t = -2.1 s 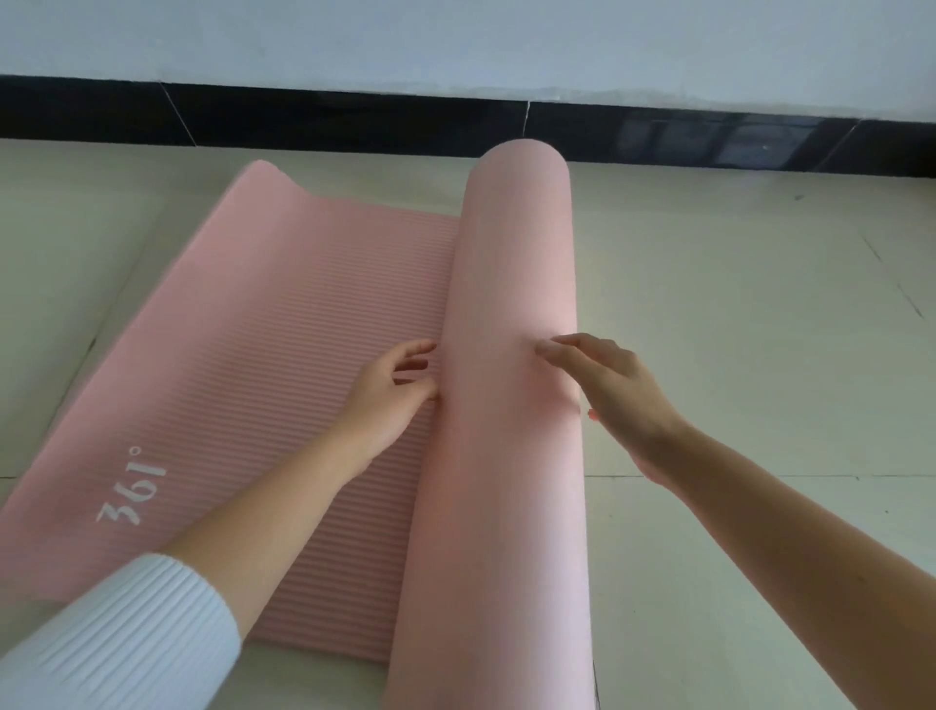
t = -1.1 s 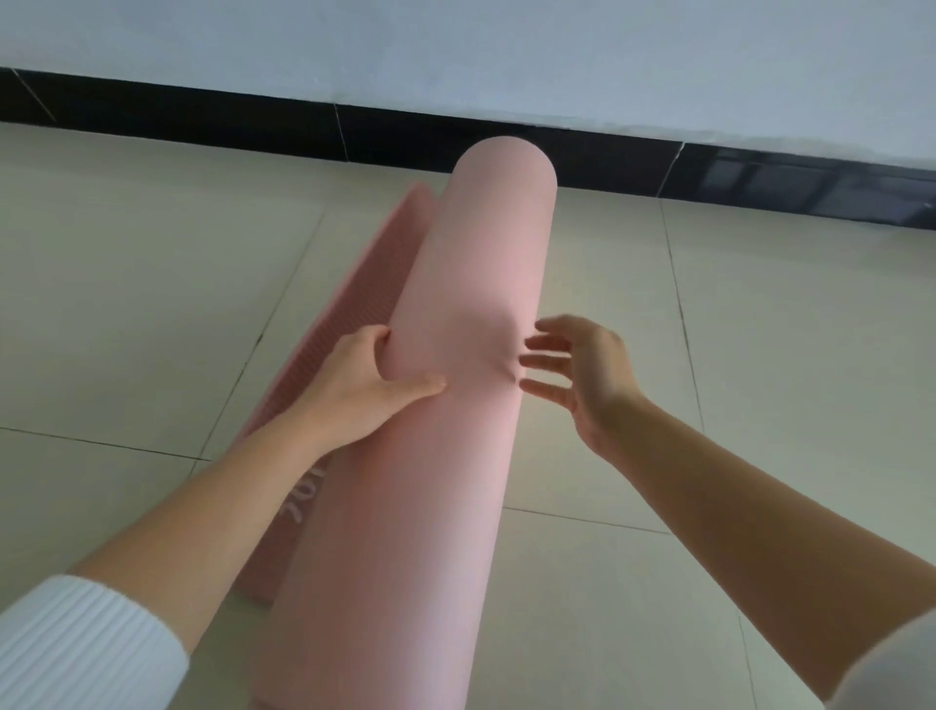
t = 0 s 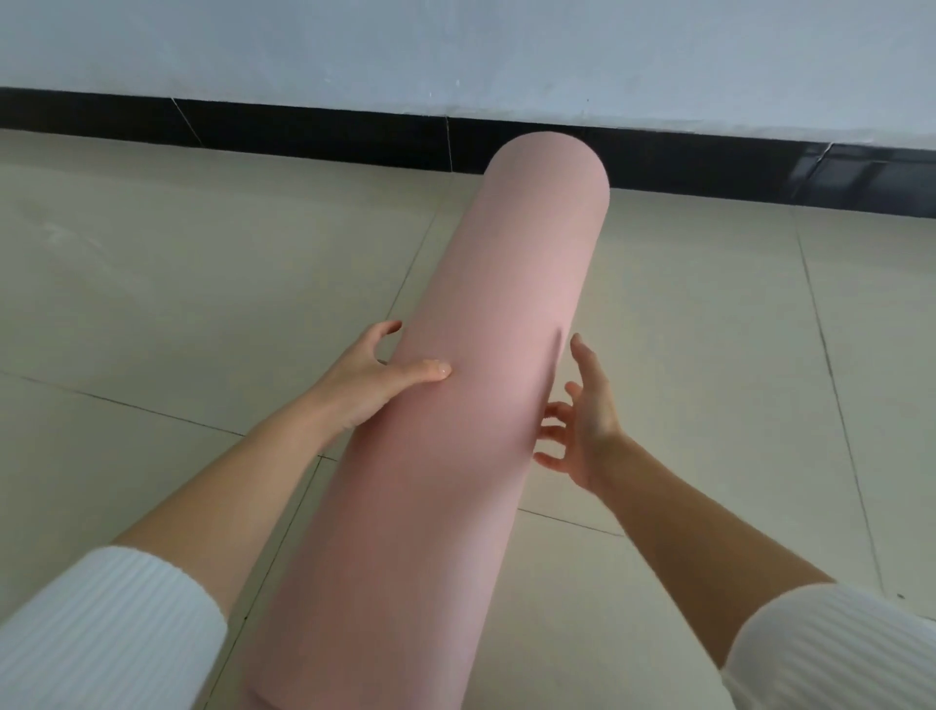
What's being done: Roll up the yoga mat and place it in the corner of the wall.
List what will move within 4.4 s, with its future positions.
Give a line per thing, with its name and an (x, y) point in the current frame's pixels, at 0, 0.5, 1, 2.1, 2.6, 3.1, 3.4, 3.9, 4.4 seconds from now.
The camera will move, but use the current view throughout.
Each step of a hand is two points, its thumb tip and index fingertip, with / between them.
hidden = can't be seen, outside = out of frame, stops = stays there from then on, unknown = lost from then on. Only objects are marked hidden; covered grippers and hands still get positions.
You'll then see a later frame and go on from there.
left hand: (453, 369)/(411, 315) outside unknown
right hand: (570, 343)/(542, 386) outside unknown

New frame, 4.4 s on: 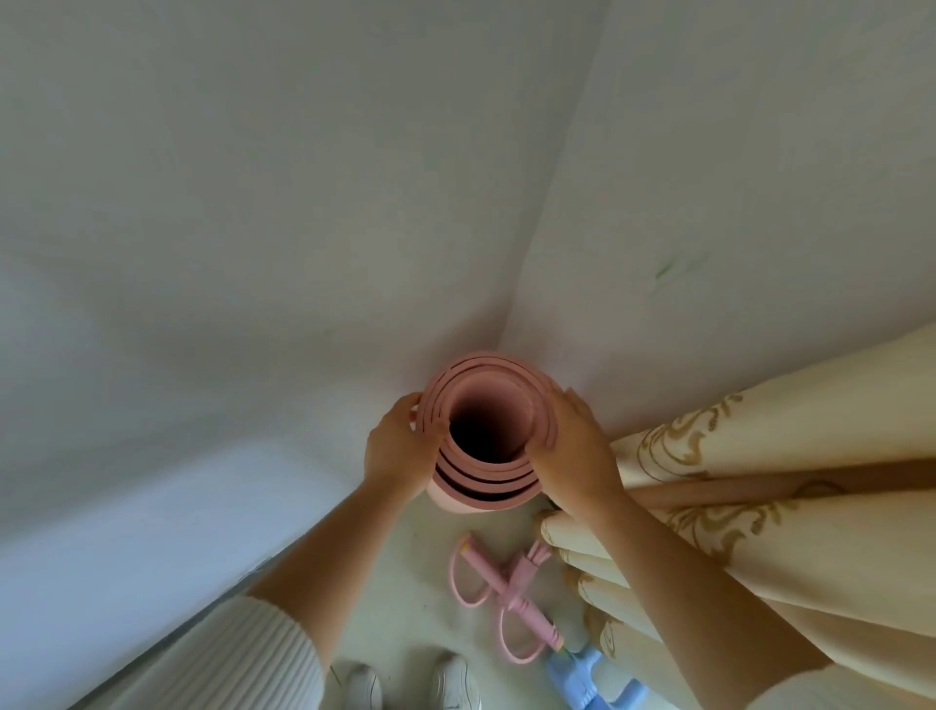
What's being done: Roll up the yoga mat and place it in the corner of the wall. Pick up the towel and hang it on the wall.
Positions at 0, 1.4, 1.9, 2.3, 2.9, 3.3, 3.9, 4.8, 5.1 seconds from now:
pink yoga mat: (487, 435) (350, 651) stops

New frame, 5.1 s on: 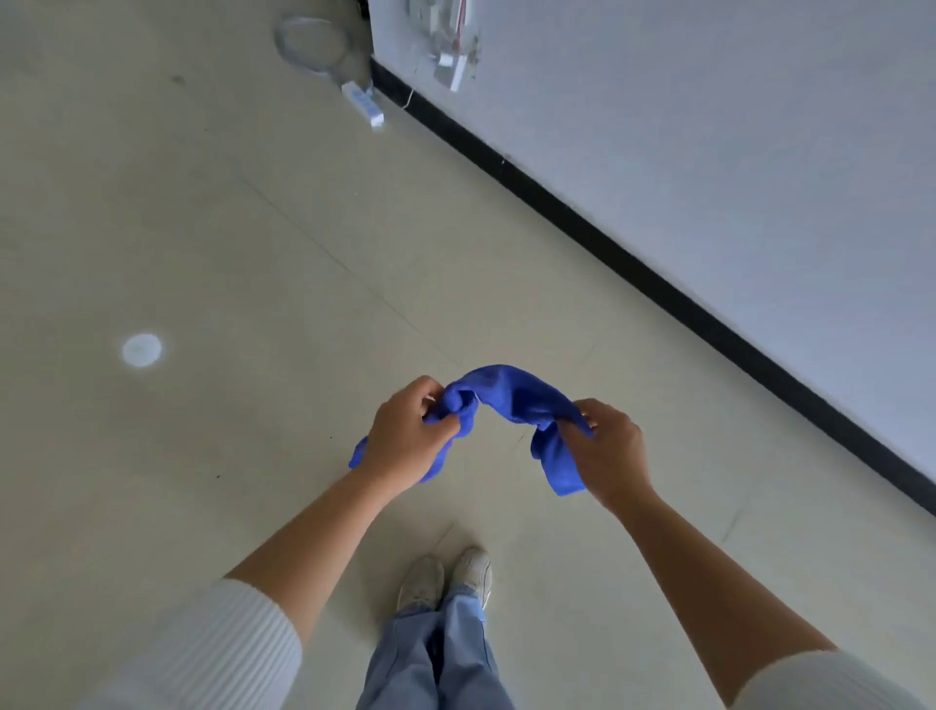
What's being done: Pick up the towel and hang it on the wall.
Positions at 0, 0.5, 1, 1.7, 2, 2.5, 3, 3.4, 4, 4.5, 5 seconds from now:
blue towel: (500, 398) (766, 352) outside hidden hidden hidden hidden hidden hidden hidden hidden
left hand: (448, 419)/(443, 419) outside unknown
right hand: (571, 423)/(558, 429) outside unknown

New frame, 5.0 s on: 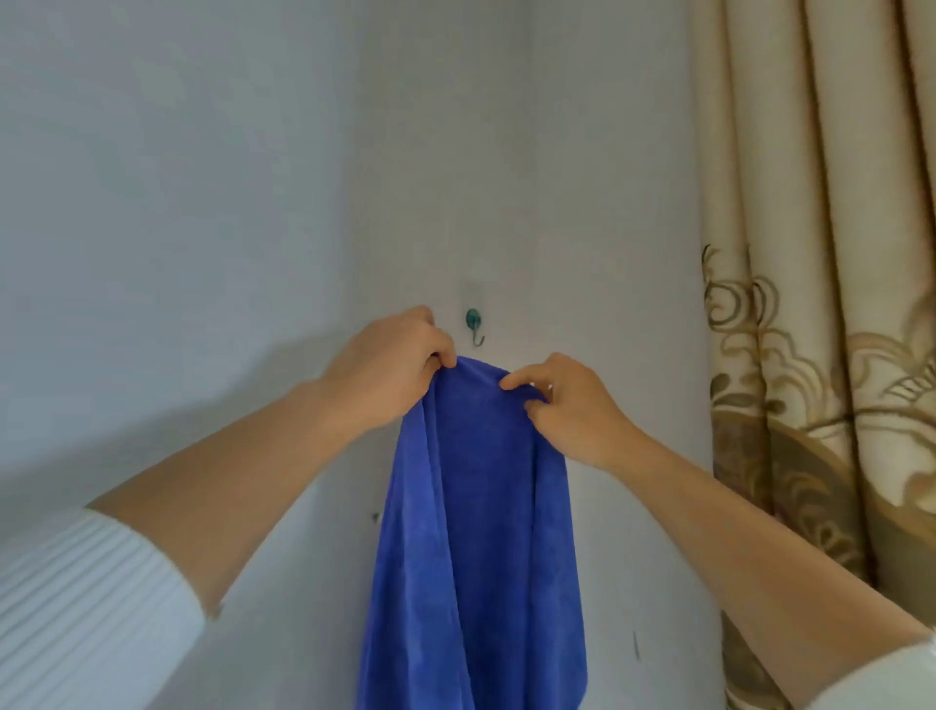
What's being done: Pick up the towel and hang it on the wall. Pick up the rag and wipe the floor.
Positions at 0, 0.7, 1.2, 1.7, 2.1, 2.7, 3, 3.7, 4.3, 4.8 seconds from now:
blue towel: (475, 542) (498, 474) (502, 512) (502, 512) hidden hidden hidden hidden hidden hidden
left hand: (432, 344)/(454, 355) (454, 368)/(458, 348) (480, 432)/(474, 387) outside/(127, 635) unknown
right hand: (538, 400)/(497, 384) (511, 375)/(502, 358) (514, 396)/(504, 369) (285, 589)/(292, 552) unknown

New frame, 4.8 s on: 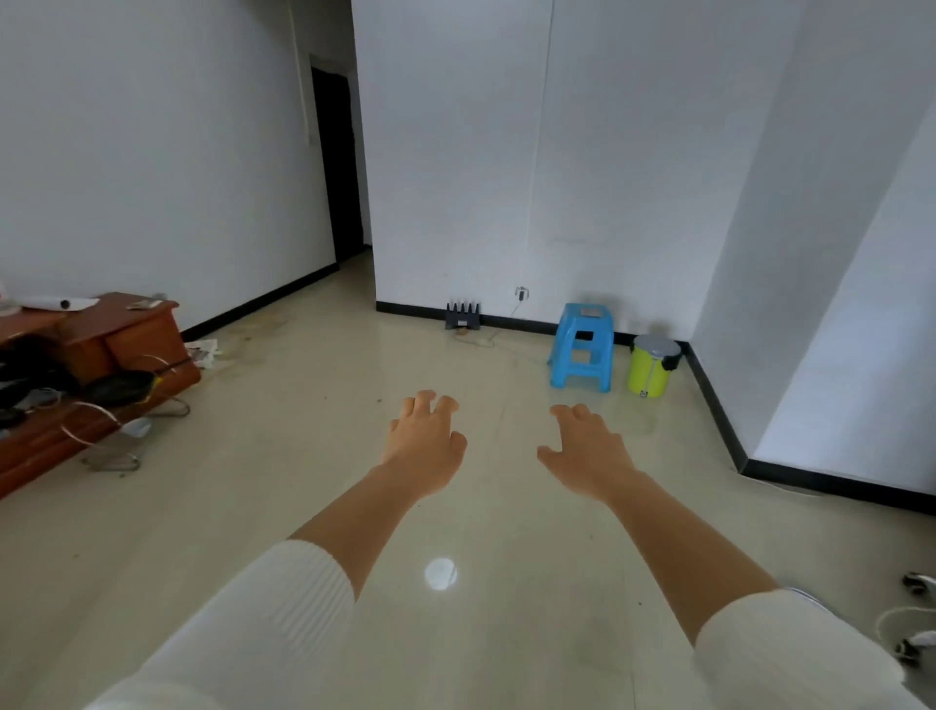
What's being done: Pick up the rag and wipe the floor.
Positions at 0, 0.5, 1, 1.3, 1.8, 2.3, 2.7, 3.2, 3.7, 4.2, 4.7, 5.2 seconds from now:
small grayish-beige rag: (591, 310) (591, 310) (591, 310) (591, 310) (591, 310) (591, 310) (589, 313) (585, 302) (570, 270) (539, 264) (512, 291) (462, 359)
left hand: (453, 429)/(453, 400) (496, 299)/(495, 285) (530, 250)/(527, 243) (542, 240)/(539, 233) (570, 247)/(568, 243) (576, 282)/(574, 282) (577, 309)/(572, 306) (575, 303)/(572, 301) (560, 269)/(551, 266) (529, 261)/(519, 263) (514, 291)/(502, 293) (488, 368)/(474, 370)
right hand: (541, 443)/(552, 404) (537, 307)/(547, 287) (561, 259)/(568, 246) (566, 248)/(573, 238) (591, 250)/(595, 244) (596, 287)/(598, 288) (593, 311)/(600, 311) (588, 302)/(590, 298) (570, 267)/(573, 263) (536, 259)/(539, 252) (509, 282)/(512, 274) (459, 347)/(459, 341)

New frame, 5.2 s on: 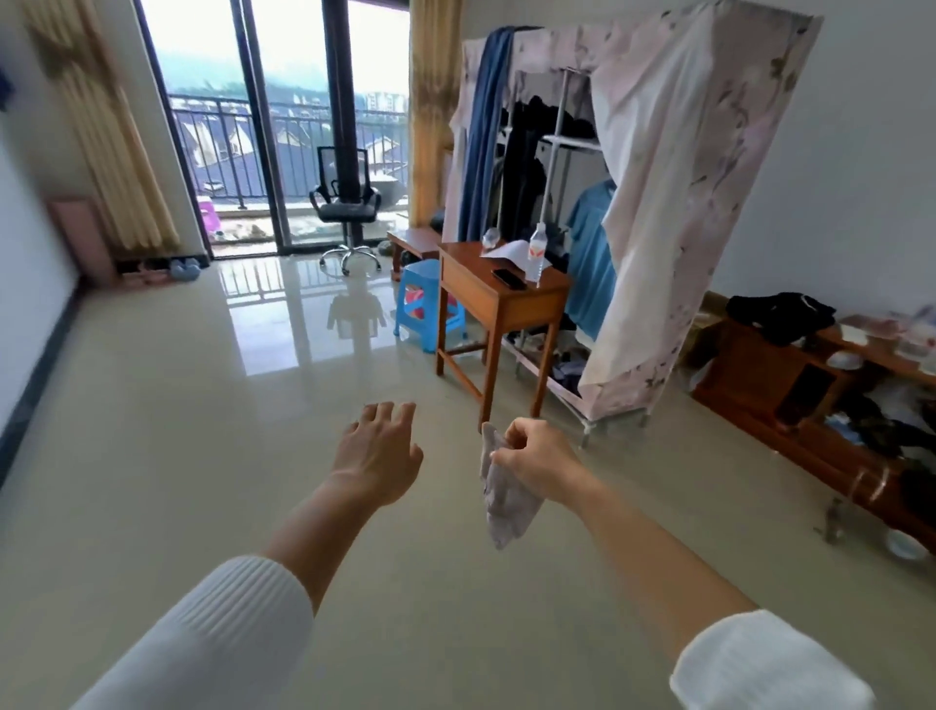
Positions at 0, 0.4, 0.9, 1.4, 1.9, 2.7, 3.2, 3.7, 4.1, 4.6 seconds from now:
small grayish-beige rag: (506, 493) (375, 329) (304, 246) (288, 201) (249, 190) (198, 185) (157, 209) (161, 288) (146, 326) (145, 332)
left hand: (418, 438)/(409, 394) (313, 311)/(303, 290) (250, 232)/(241, 223) (252, 199)/(242, 194) (219, 182)/(209, 177) (173, 194)/(160, 196) (143, 221)/(132, 226) (160, 298)/(150, 303) (157, 341)/(144, 345) (150, 344)/(137, 352)
right hand: (493, 450)/(503, 452) (368, 296)/(371, 297) (298, 223)/(301, 226) (283, 186)/(283, 186) (247, 176)/(246, 179) (194, 180)/(198, 183) (153, 205)/(159, 207) (158, 284)/(163, 285) (142, 320)/(139, 324) (147, 333)/(136, 334)

